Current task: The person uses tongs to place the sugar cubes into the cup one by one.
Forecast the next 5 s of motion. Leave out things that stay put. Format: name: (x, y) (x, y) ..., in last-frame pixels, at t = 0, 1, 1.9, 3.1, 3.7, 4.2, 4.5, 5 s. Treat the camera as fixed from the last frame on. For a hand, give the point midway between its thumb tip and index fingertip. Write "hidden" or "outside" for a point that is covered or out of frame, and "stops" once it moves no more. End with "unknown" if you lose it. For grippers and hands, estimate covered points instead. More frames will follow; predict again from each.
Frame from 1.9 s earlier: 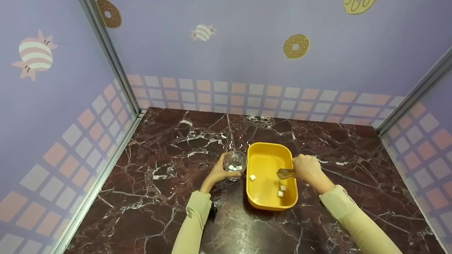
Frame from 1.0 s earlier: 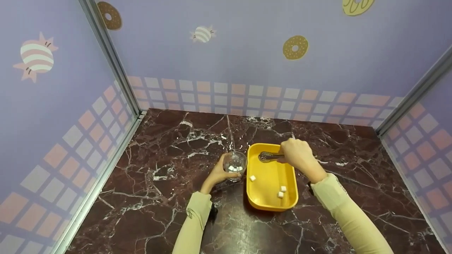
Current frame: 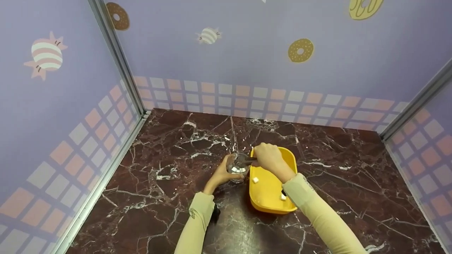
metal tongs: (248, 160) (249, 162) (264, 158) (268, 173) (266, 178) (267, 179) (270, 178) (274, 170)
white sugar cube: (256, 180) (256, 180) (256, 180) (256, 180) (256, 180) (258, 180) (261, 179) (265, 172)
right hand: (254, 160) (255, 164) (265, 159) (272, 173) (270, 179) (270, 178) (273, 177) (278, 172)

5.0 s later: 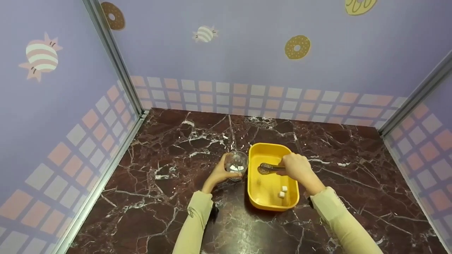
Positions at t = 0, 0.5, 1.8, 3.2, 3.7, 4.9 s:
metal tongs: (272, 168) (273, 164) (252, 154) (252, 160) (264, 161) (285, 174)
white sugar cube: (263, 170) (264, 165) (241, 156) hidden hidden hidden
right hand: (276, 169) (278, 164) (258, 155) (259, 163) (270, 163) (292, 176)

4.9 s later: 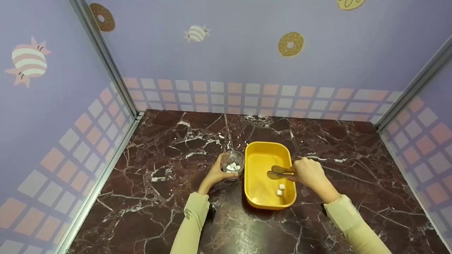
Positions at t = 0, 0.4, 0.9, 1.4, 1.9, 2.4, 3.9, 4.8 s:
metal tongs: (281, 173) (283, 178) (285, 182) (286, 183) (286, 184) (286, 180) (255, 152) (241, 158)
white sugar cube: (282, 187) (282, 187) (282, 187) (281, 188) (281, 188) (278, 183) (246, 153) (233, 160)
right hand: (288, 174) (291, 178) (292, 180) (294, 180) (293, 179) (294, 177) (259, 151) (248, 160)

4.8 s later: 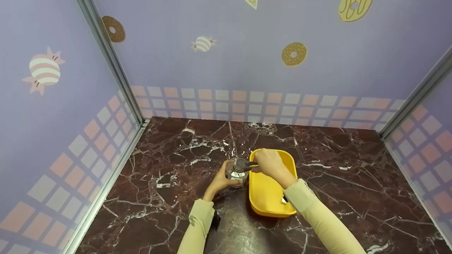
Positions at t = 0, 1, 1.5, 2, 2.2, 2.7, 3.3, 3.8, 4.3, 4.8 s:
metal tongs: (246, 165) (252, 167) (258, 167) (270, 166) (276, 166) (288, 171) (294, 185) (294, 193) (292, 197) (292, 197)
right hand: (253, 167) (259, 169) (264, 169) (275, 169) (281, 169) (293, 171) (300, 186) (300, 194) stops

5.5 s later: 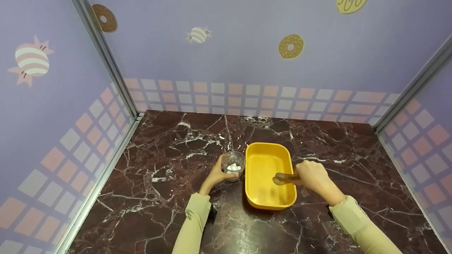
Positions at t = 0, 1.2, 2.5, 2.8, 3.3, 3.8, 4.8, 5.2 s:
metal tongs: (287, 179) (259, 157) (245, 161) (250, 162) (263, 162) (288, 157) (309, 163) (308, 172)
white sugar cube: (278, 181) (250, 158) (236, 163) hidden hidden hidden hidden hidden
right hand: (293, 179) (263, 156) (252, 161) (257, 164) (267, 165) (290, 161) (309, 169) (308, 176)

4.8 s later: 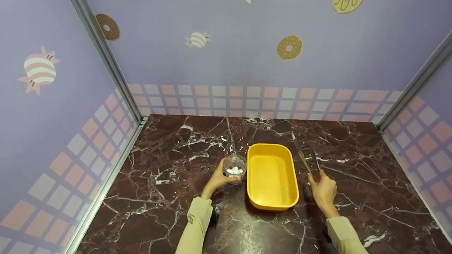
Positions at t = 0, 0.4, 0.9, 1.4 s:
metal tongs: (311, 163) (310, 172) (308, 175) (308, 177)
right hand: (311, 169) (310, 176) (307, 179) (306, 184)

